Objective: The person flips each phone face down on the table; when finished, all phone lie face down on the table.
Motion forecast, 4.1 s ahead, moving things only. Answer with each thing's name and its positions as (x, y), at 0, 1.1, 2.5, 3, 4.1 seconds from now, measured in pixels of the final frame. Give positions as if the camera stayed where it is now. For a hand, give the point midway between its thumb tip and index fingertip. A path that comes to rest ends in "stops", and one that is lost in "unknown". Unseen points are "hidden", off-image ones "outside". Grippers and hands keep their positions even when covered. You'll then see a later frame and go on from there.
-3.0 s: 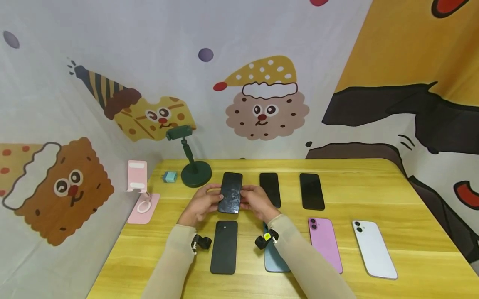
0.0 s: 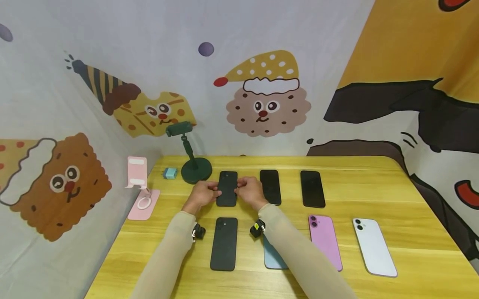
left hand: (221, 188) (247, 178) (263, 181) (265, 183) (277, 180)
right hand: (236, 185) (256, 175) (281, 178) (282, 177) (274, 178)

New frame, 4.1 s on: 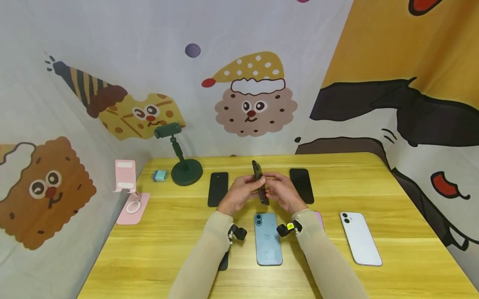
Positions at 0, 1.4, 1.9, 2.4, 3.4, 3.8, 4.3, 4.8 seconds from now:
left hand: (267, 178) (255, 180) (254, 182) (253, 183) (261, 178) (278, 178) (291, 180) (295, 181)
right hand: (264, 176) (269, 175) (269, 178) (270, 179) (275, 178) (293, 173) (312, 171) (314, 173)

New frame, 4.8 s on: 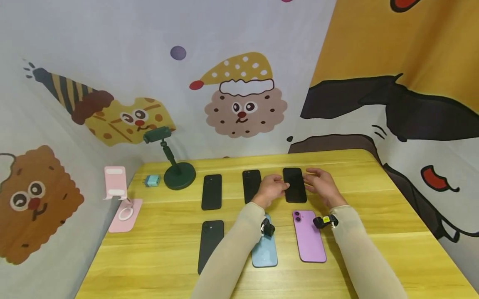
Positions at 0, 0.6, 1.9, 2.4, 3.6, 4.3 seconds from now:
black phone: (295, 184) (299, 183) (289, 177) (290, 176) (289, 179) hidden
left hand: (288, 181) (291, 180) (295, 174) (296, 172) (284, 178) unknown
right hand: (307, 172) (304, 175) (296, 171) (293, 170) (297, 172) unknown

